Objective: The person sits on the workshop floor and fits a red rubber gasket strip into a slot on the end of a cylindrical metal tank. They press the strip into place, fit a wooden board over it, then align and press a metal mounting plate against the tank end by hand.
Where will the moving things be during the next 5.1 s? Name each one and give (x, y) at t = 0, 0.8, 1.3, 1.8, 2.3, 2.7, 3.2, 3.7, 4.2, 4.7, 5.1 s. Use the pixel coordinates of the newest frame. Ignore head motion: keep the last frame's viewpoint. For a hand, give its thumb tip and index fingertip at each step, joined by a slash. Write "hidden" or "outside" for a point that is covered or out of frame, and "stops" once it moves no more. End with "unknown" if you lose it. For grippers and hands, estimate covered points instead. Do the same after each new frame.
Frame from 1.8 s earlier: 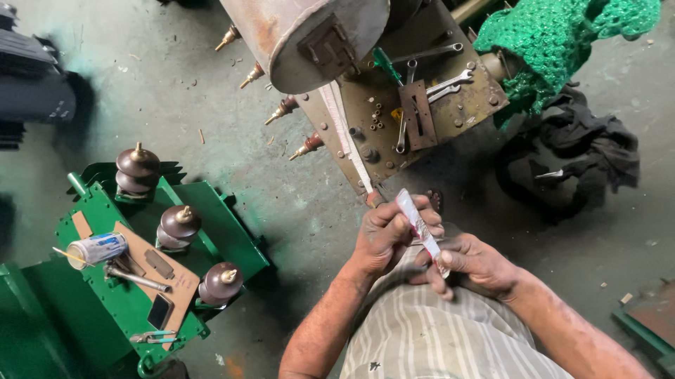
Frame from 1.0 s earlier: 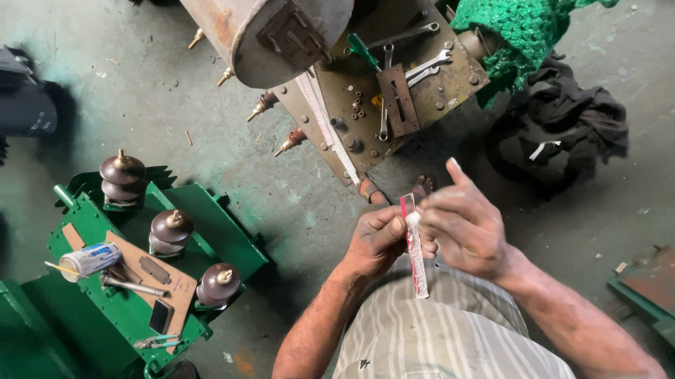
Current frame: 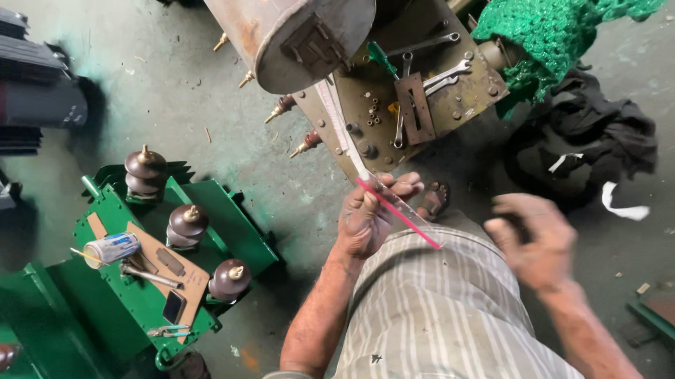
clear strip with red stripe: (401, 211) (353, 175) (348, 211) (345, 196) (336, 219) (252, 177) (239, 138) (189, 113) (184, 63) (165, 47) (157, 43)
white paper backing strip: (620, 208) (550, 171) (550, 171) (550, 171) (550, 171) (550, 171) (550, 171) hidden hidden hidden hidden
left hand: (367, 197)/(389, 178) (343, 230)/(345, 230) (328, 260)/(324, 258) (338, 247)/(339, 250) (328, 228)/(328, 218) (241, 177)/(256, 180) (221, 166)/(214, 139) (165, 104)/(159, 99) (151, 48)/(143, 44) (134, 36)/(119, 27) (119, 35)/(109, 21)
right hand: (494, 223)/(506, 208) (351, 218)/(347, 219) (367, 161)/(373, 158) (378, 226)/(370, 219) (351, 256)/(358, 259) (364, 236)/(370, 229) (240, 138)/(253, 139) (214, 132)/(224, 118) (217, 88)/(224, 76) (211, 66)/(219, 63) (203, 61)/(211, 59)

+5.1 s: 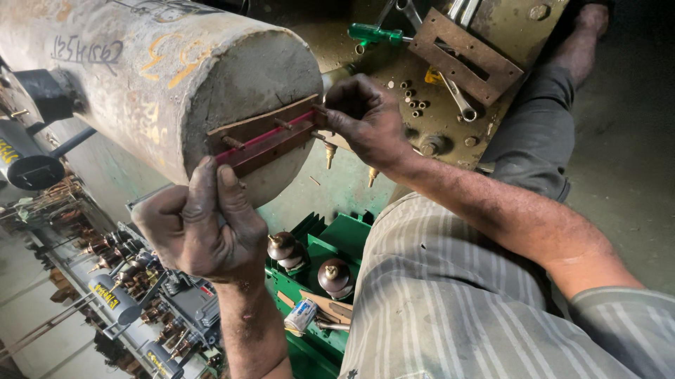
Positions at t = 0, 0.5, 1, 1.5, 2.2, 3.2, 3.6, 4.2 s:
clear strip with red stripe: (267, 138) (260, 140) (254, 146) (251, 146) (237, 130) (247, 132) (264, 126) (234, 133)
brown slotted rectangular gasket plate: (465, 57) (465, 57) (465, 57) (465, 57) (465, 57) (465, 57) (465, 57) (453, 45)
left hand: (227, 170)/(205, 162) (239, 155)/(197, 159) (236, 156)/(180, 158) (239, 165)/(200, 172) (221, 141)/(178, 151) (231, 135)/(139, 147) (239, 126)/(159, 138) (242, 132)/(164, 143)
right hand: (323, 112)/(329, 102) (320, 117)/(321, 94) (311, 121)/(310, 97) (308, 119)/(308, 91) (298, 108)/(297, 79) (300, 109)/(303, 82) (321, 109)/(325, 81) (393, 49)/(402, 22)

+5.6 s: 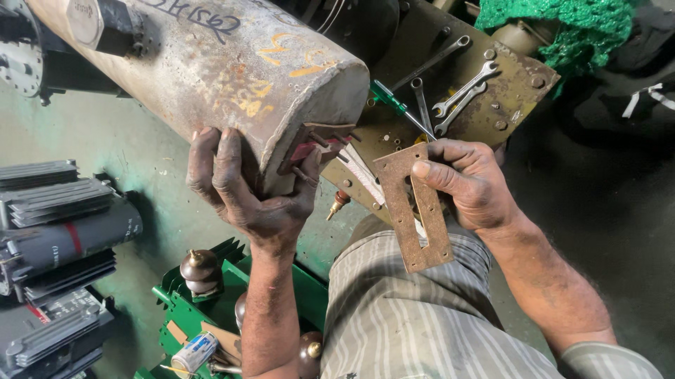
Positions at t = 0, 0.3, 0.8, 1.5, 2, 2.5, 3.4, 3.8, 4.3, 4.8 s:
clear strip with red stripe: (316, 148) (320, 147) (309, 151) (312, 139) (311, 130) (284, 115) (248, 83) (206, 32) (162, 88) (102, 163)
brown slotted rectangular gasket plate: (413, 208) (411, 205) (396, 174) (299, 166) (301, 159) (301, 154) (312, 133) (322, 141) (329, 195) (249, 175)
left hand: (315, 148)/(235, 134) (316, 149)/(233, 131) (302, 158)/(218, 139) (305, 194)/(204, 126) (310, 157)/(200, 119) (298, 151)/(185, 97) (267, 95)/(148, 60) (217, 56)/(120, 21) (140, 90)/(115, 72) (161, 161)/outside
right hand: (424, 168)/(409, 160) (427, 164)/(415, 155) (435, 182)/(440, 142) (351, 169)/(356, 146) (338, 152)/(356, 123) (322, 149)/(309, 128) (309, 106)/(297, 63) (281, 78)/(289, 34) (281, 125)/(294, 85) (159, 222)/(119, 188)

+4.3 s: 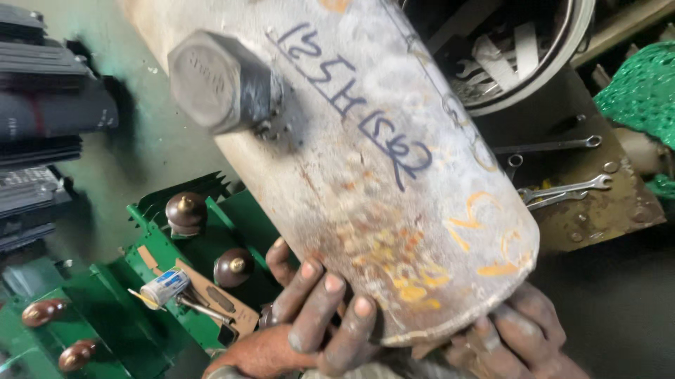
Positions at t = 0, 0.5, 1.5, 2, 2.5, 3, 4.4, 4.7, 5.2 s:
brown slotted rectangular gasket plate: (438, 343) outside outside outside outside outside outside (332, 374) outside
left hand: (368, 306)/(362, 305) outside outside outside outside outside outside outside outside
right hand: (447, 323)/(479, 312) outside outside outside outside/(408, 366) (384, 361)/(401, 329) (391, 319)/(383, 292) (378, 304)/(373, 279) (381, 302)/(407, 267)

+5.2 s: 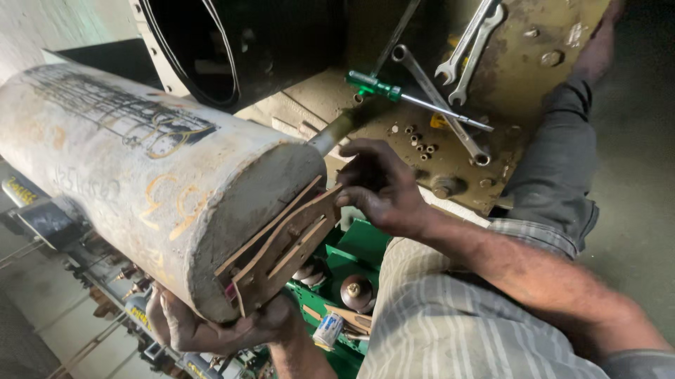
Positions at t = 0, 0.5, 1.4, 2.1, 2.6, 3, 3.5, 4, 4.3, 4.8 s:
clear strip with red stripe: (231, 288) (227, 297) hidden (210, 302) (202, 310) (235, 295) (205, 312) stops
brown slotted rectangular gasket plate: (290, 249) (282, 256) (262, 260) (267, 258) (261, 266) (268, 271) (263, 265) (264, 268) (257, 267) (267, 265)
left hand: (244, 282)/(166, 291) (277, 302)/(155, 271) (273, 296)/(167, 285) (258, 320)/(151, 307) (265, 325)/(155, 311) (256, 316)/(141, 304) (257, 318)/(152, 319) (256, 320)/(145, 313) (264, 332)/(148, 308) (261, 317)/(153, 309)
right hand: (346, 193)/(349, 156) (338, 213)/(336, 189) (321, 213)/(317, 192) (323, 213)/(324, 178) (320, 243)/(320, 226) (328, 237)/(320, 217) (326, 230)/(320, 218) (320, 229)/(321, 226) (330, 233)/(319, 231) (330, 242)/(329, 228)

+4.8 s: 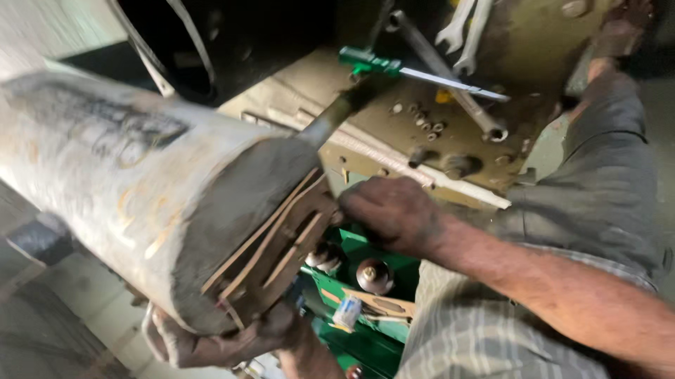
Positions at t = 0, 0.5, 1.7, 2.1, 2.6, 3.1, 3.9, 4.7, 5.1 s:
clear strip with red stripe: (223, 304) (233, 286) (229, 265) (235, 267) (243, 258) (231, 265) (234, 254) (219, 259) hidden
brown slotted rectangular gasket plate: (283, 253) (290, 244) (286, 227) (294, 224) (297, 226) (268, 248) (274, 238) (261, 250) (236, 283)
left hand: (281, 310)/(165, 307) (272, 320)/(164, 297) (266, 275)/(173, 281) (252, 263)/(160, 287) (258, 266)/(165, 288) (242, 294)/(154, 283) (268, 236)/(145, 283) (248, 250)/(136, 290) (240, 248)/(129, 288)
right hand: (349, 224)/(347, 208) (338, 206)/(344, 191) (323, 151)/(329, 155) (341, 158)/(338, 145) (349, 148)/(357, 153) (313, 239)/(278, 180) (326, 197)/(267, 150) (322, 250)/(259, 192) (203, 280)/(245, 237)

